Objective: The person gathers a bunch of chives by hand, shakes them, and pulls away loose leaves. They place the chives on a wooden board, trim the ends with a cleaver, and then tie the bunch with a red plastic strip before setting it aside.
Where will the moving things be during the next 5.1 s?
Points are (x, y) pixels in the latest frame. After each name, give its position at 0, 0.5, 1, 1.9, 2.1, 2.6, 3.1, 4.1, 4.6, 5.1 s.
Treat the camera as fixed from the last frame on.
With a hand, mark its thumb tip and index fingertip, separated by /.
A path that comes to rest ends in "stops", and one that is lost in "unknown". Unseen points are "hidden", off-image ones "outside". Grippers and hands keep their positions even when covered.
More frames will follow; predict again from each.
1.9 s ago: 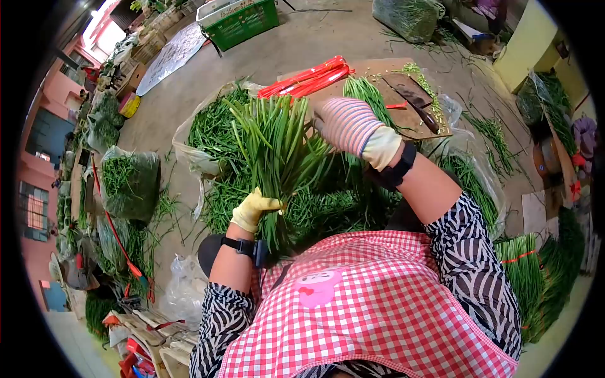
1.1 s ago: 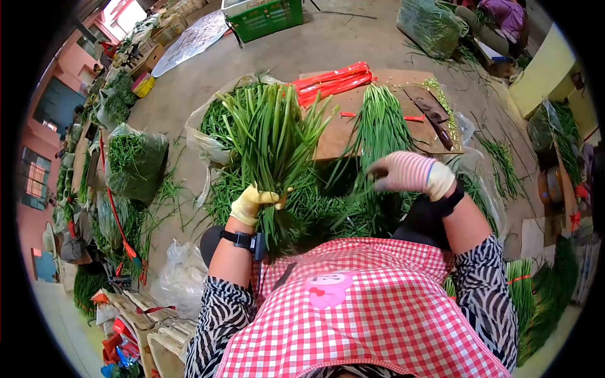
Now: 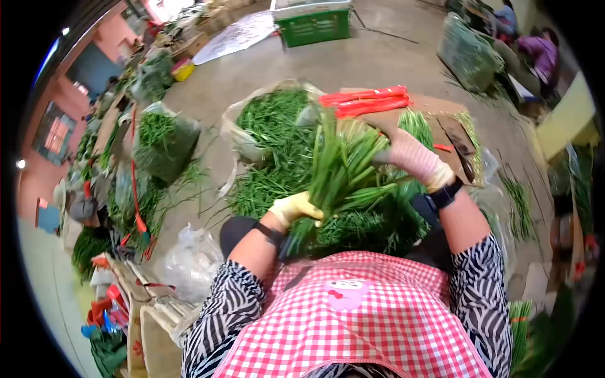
bunch of green chives: (333, 178) (334, 180) (334, 177) (329, 173) (329, 174) (331, 172) (336, 182) (335, 183) (339, 180) (347, 186)
left hand: (325, 214)/(334, 211) (326, 215)/(326, 218) (325, 214)/(327, 217) (321, 208)/(327, 209) (320, 209)/(329, 209) (327, 204)/(334, 197) (334, 216)/(343, 206) (335, 216)/(345, 207) (331, 213)/(342, 200) (338, 217)/(348, 204)
right hand: (374, 160)/(366, 121) (376, 165)/(369, 121) (386, 144)/(379, 119) (369, 146)/(361, 123) (371, 138)/(366, 131) (395, 178)/(386, 140) (361, 164)/(358, 154) (356, 173)/(350, 162) (403, 162)/(397, 152) (359, 163)/(366, 139)

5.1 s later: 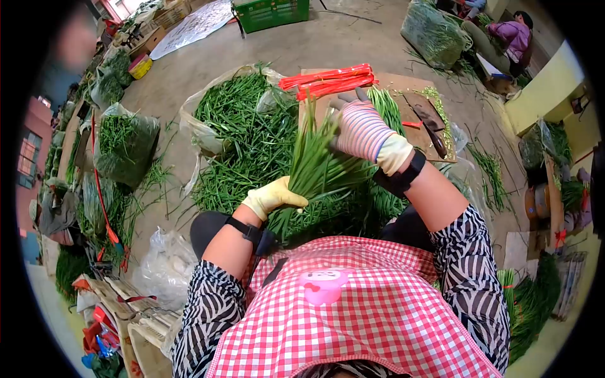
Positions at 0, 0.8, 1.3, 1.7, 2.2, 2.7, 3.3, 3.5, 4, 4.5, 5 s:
bunch of green chives: (314, 170) (315, 169) (314, 168) (319, 169) (311, 163) (302, 156) (289, 141) (308, 131) (389, 142) (361, 200) (362, 199)
left hand: (308, 204)/(317, 189) (308, 204)/(317, 187) (305, 201)/(313, 184) (307, 203)/(316, 185) (306, 195)/(313, 183) (305, 190)/(310, 174) (299, 173)/(301, 165) (320, 158)/(316, 141) (298, 139)/(309, 118) (319, 160)/(346, 141) (329, 160)/(349, 140)
right hand: (326, 145)/(331, 119) (339, 149)/(344, 143) (373, 170)/(367, 153) (339, 126)/(346, 122) (368, 110)/(375, 92) (370, 116)/(370, 110) (347, 169)/(350, 163) (313, 146)/(312, 134) (387, 131)/(370, 133) (364, 203)/(354, 184) (372, 146)/(364, 155)

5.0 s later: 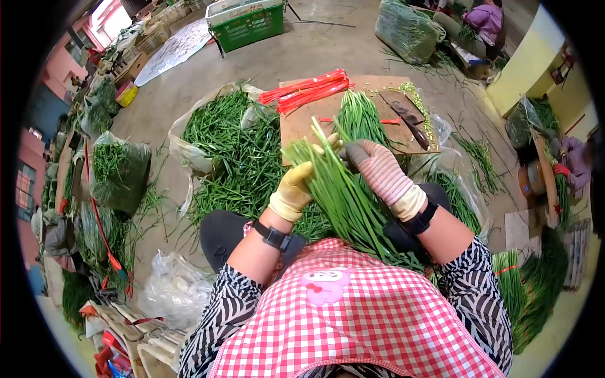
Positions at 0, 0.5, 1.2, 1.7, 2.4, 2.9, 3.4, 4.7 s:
bunch of green chives: (344, 197) (341, 203) (348, 204) (355, 210) (346, 209) (352, 208) (327, 188) (219, 152)
left hand: (308, 164)/(325, 143) (317, 166)/(332, 142) (320, 167)/(339, 138) (333, 172)/(347, 156) (320, 160)/(337, 151) (330, 164)/(343, 150) (272, 130)/(276, 124) (151, 117)/(150, 111)
right hand: (347, 146)/(342, 156) (329, 162)/(330, 162) (314, 116)/(315, 112) (303, 167)/(297, 162) (337, 159)/(344, 153) (306, 101)/(303, 112) (325, 89)/(314, 80) (264, 177)/(268, 188)

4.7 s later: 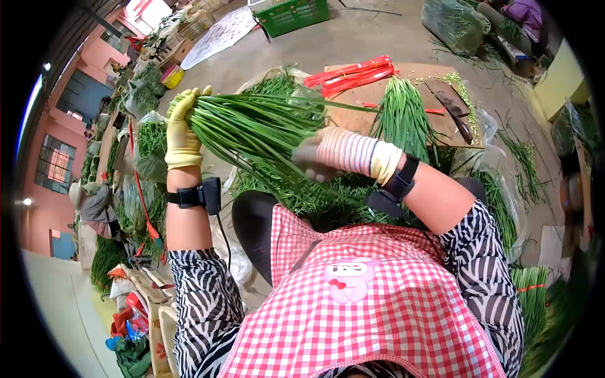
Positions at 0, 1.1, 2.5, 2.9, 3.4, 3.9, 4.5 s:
bunch of green chives: (255, 130) (369, 144) (412, 134) (419, 143) stops
left hand: (190, 98)/(190, 93) (370, 71)/(363, 59) (419, 99)/(423, 88) (414, 122)/(418, 112) stops
right hand: (295, 156)/(300, 167) (348, 133)/(350, 116) (410, 102)/(410, 105) (506, 172)/(502, 177) (447, 246)/(457, 239) (447, 252)/(456, 249) (434, 243)/(433, 244)

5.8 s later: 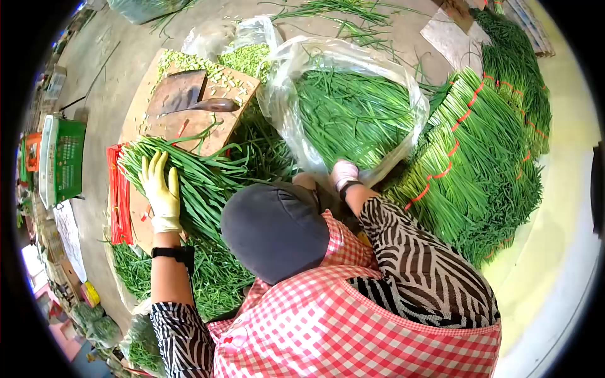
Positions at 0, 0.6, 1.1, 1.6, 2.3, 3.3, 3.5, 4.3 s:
bunch of green chives: (338, 137) (337, 135) (340, 114) (330, 125) (339, 101) (172, 271) (195, 271) (239, 243)
left hand: (172, 169)/(165, 153) (173, 169)/(165, 153) (173, 170)/(165, 153) (188, 147)/(183, 113) (333, 131)/(340, 85) (124, 269)/(123, 251) (155, 272)/(168, 251) (211, 226)/(231, 224)
right hand: (333, 171)/(338, 170) (326, 172)/(332, 171) (360, 150)/(359, 150) (340, 136)/(338, 137) (357, 69)/(328, 108) (151, 295)/(142, 268) (164, 283)/(174, 277) (211, 240)/(224, 231)

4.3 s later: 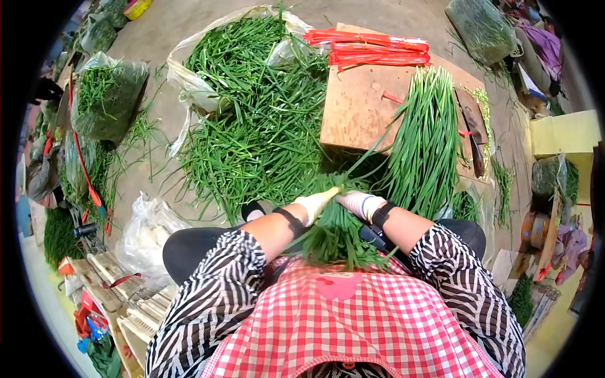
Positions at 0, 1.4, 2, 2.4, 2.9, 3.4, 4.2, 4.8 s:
bunch of green chives: (336, 222) (292, 195) (275, 199) (253, 201) (242, 192) (257, 191) (256, 188) (243, 182)
left hand: (341, 188)/(329, 197) (324, 255)/(294, 163) (308, 248)/(311, 205) (269, 265)/(276, 239) (260, 255)/(269, 229) (266, 262)/(275, 235) (275, 249)/(281, 218) (260, 234)/(264, 224)
right hand: (333, 196)/(338, 201) (285, 215)/(271, 164) (262, 218)/(265, 158) (337, 69)/(359, 59) (321, 202)/(325, 141) (470, 155)/(436, 143) (356, 148)/(384, 84) (552, 111)/(527, 76)

